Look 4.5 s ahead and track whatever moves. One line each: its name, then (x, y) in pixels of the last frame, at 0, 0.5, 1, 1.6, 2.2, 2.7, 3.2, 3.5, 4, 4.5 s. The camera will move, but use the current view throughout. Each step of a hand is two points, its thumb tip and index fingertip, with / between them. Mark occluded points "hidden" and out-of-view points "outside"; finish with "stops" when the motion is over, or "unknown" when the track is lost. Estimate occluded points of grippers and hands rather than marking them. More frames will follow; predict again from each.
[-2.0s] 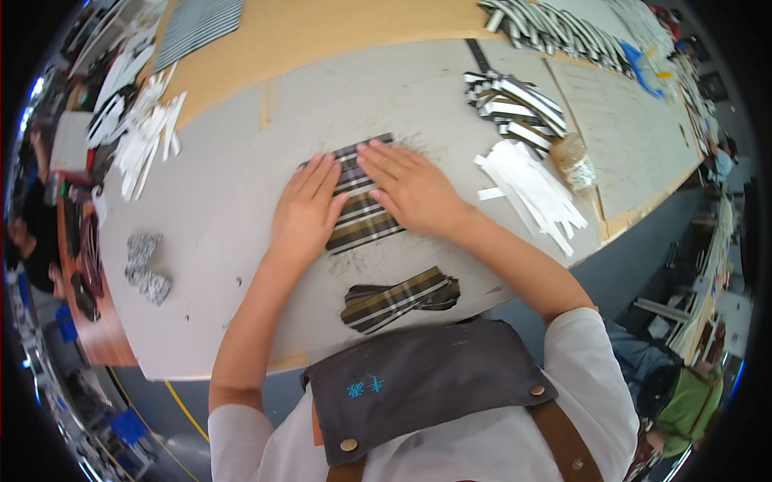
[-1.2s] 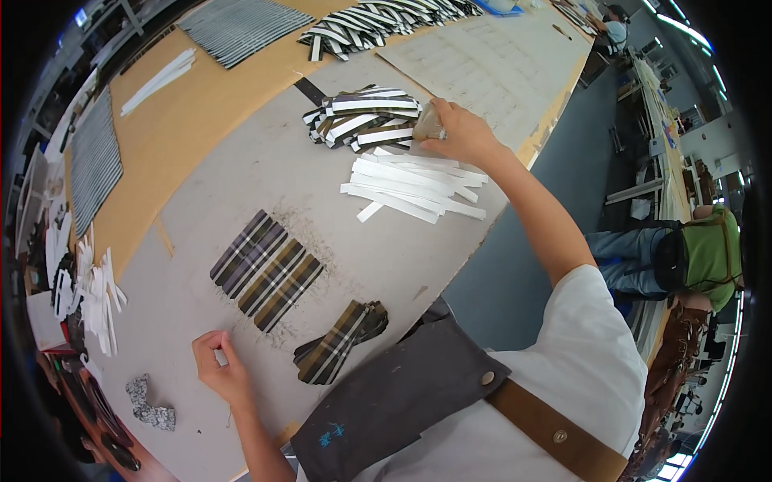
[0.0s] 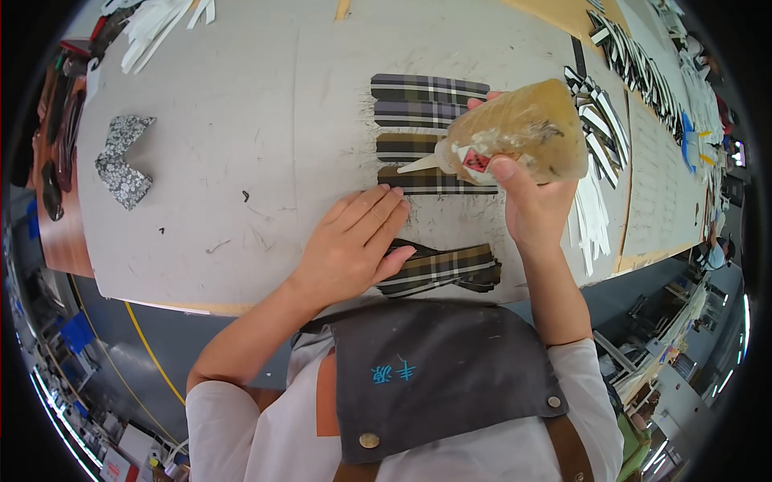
glue squeeze bottle: (516, 136) (468, 141) (466, 143) (549, 157) (515, 160) (555, 170) (591, 146) (480, 93) (562, 123) (499, 111)
left hand: (401, 245)/(405, 208) (405, 246)/(403, 205) (404, 245)/(401, 205) (399, 244)/(395, 206) (396, 246)/(394, 210) (394, 245)/(391, 212) (364, 198)/(381, 173) (355, 187)/(378, 161) (350, 186)/(374, 161) (360, 185)/(375, 163)
right hand: (497, 155)/(519, 90) (419, 187)/(493, 83) (411, 180)/(505, 89) (494, 171)/(576, 119) (460, 185)/(547, 114) (500, 184)/(577, 131) (575, 146)/(597, 105) (421, 125)/(502, 59) (513, 132)/(577, 94) (437, 144)/(520, 75)

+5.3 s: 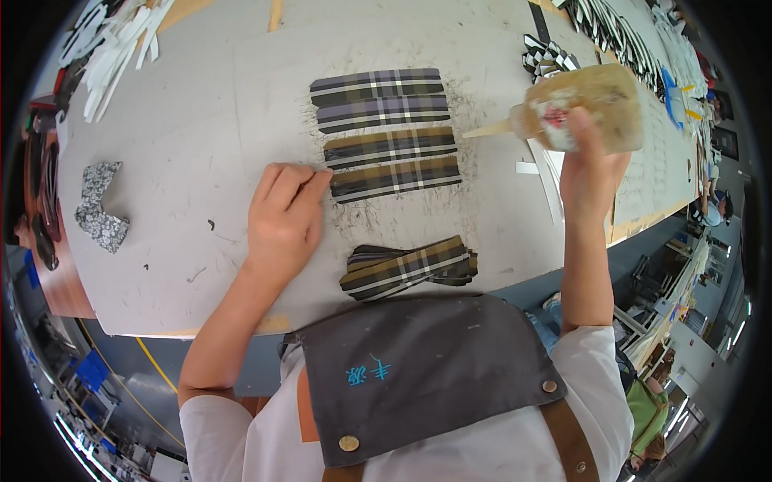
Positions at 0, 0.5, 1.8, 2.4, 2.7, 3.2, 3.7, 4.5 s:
glue squeeze bottle: (579, 110) (389, 44) (419, 50) (563, 72) (419, 13) (458, 15) (497, 27) (511, 35)
left hand: (309, 192)/(324, 169) (311, 159)/(326, 133) (312, 163)/(326, 137) (296, 152)/(316, 128) (304, 130)/(319, 107) (300, 133)/(320, 107) (295, 135)/(317, 108) (295, 133)/(316, 111)
right hand: (556, 110)/(587, 78) (362, 77)/(415, 11) (373, 94)/(454, 15) (533, 73)/(561, 43) (390, 41)/outside (425, 40)/outside (456, 45)/(517, 6) (469, 51)/(530, 15)

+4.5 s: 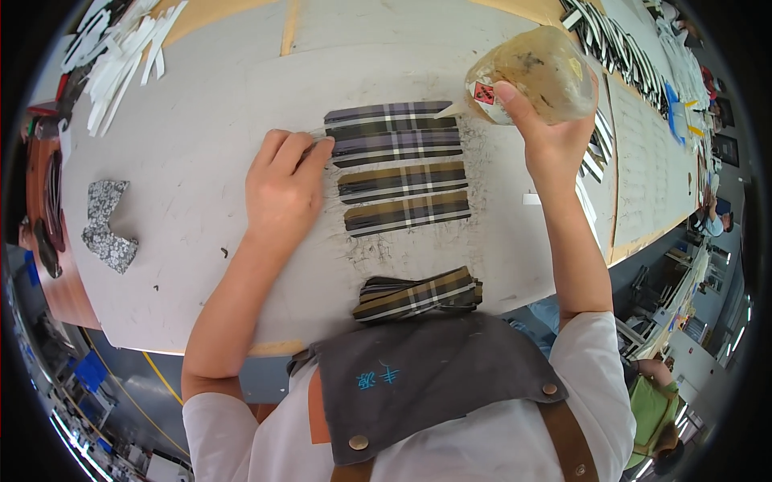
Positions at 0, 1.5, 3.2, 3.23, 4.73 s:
glue squeeze bottle: (531, 77) (617, 200) stops
white strip: hidden (568, 182) (406, 241) (405, 238) (410, 214)
left hand: (306, 161)/(328, 140) (283, 156)/(308, 132) (338, 254)/(328, 229) (339, 251)/(328, 226) (338, 227)/(326, 202)
right hand: (486, 88)/(547, 48) (569, 186)/(570, 183) (458, 235)/(456, 224) (460, 231)/(459, 219) (534, 171)/(539, 161)

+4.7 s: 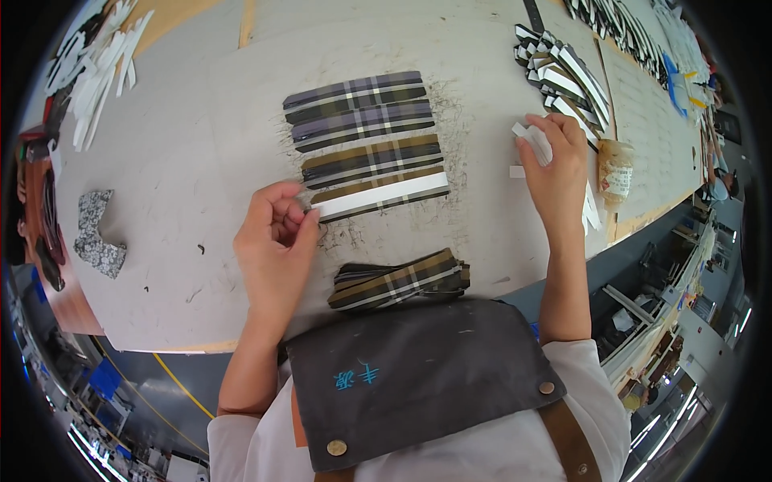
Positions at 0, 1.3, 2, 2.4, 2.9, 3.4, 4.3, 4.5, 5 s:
white strip: (536, 141) (389, 204) (370, 162) stops
white strip: hidden hidden hidden hidden hidden hidden (469, 200) (467, 202) (436, 206)
left hand: (312, 213)/(297, 189) (336, 222)/(338, 210) (309, 181)/(303, 183) (301, 214)/(315, 179) (298, 215)/(311, 181) (314, 185)/(320, 171) (421, 213)/(421, 203) (440, 215)/(437, 210) (399, 210)/(396, 211)
right hand: (521, 141)/(526, 129) (446, 210)/(437, 199) (430, 151)/(443, 157) (439, 150)/(451, 155) (450, 149)/(460, 145) (454, 164)/(446, 144) (473, 204)/(474, 193) (475, 209)/(470, 196) (475, 212)/(475, 196)

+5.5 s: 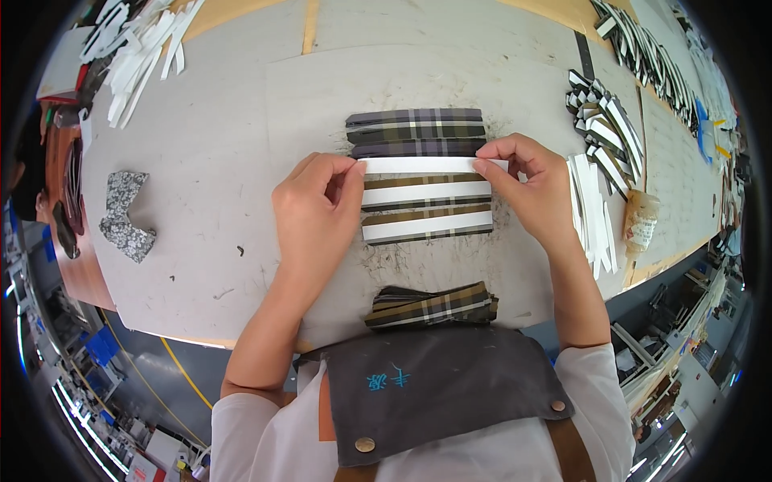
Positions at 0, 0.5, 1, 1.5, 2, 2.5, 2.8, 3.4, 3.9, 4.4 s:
white strip: (421, 165) (423, 158) (417, 157) (398, 152) (388, 153) (387, 152) (388, 151) (404, 153) stops
left hand: (360, 165)/(354, 170) (356, 160)/(346, 172) (352, 163)/(342, 175) (336, 154)/(338, 149) (339, 151)/(349, 142) (314, 152)/(316, 145) (263, 158)/(264, 150) (318, 179)/(338, 153) (318, 178)/(347, 153) (321, 168)/(343, 143)
right hand: (478, 166)/(481, 158) (478, 153)/(482, 143) (477, 151)/(483, 141) (425, 181)/(400, 162) (420, 180)/(393, 164) (416, 180)/(390, 163) (415, 182)/(387, 161) (412, 178)/(367, 150) (414, 178)/(371, 150) (518, 179)/(504, 156)

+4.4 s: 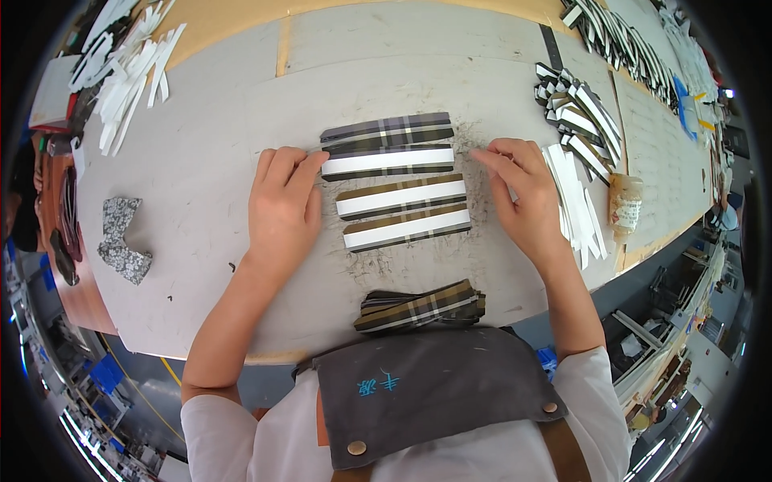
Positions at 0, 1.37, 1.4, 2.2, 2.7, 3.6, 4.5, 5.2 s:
white strip: hidden (524, 187) (524, 189) (417, 221) (412, 207) (394, 139) stops
left hand: (303, 184)/(322, 159) (320, 191)/(321, 182) (330, 193)/(330, 185) (394, 202)/(397, 204) (385, 209)/(389, 203) (329, 145)/(319, 125) (304, 153)/(308, 136) (315, 186)/(334, 159)
right hand: (495, 177)/(477, 156) (513, 187)/(515, 179) (509, 190)/(512, 181) (419, 220)/(404, 198) (414, 204)/(393, 176) (448, 128)/(447, 121) (435, 131)/(422, 115) (380, 168)/(351, 148)

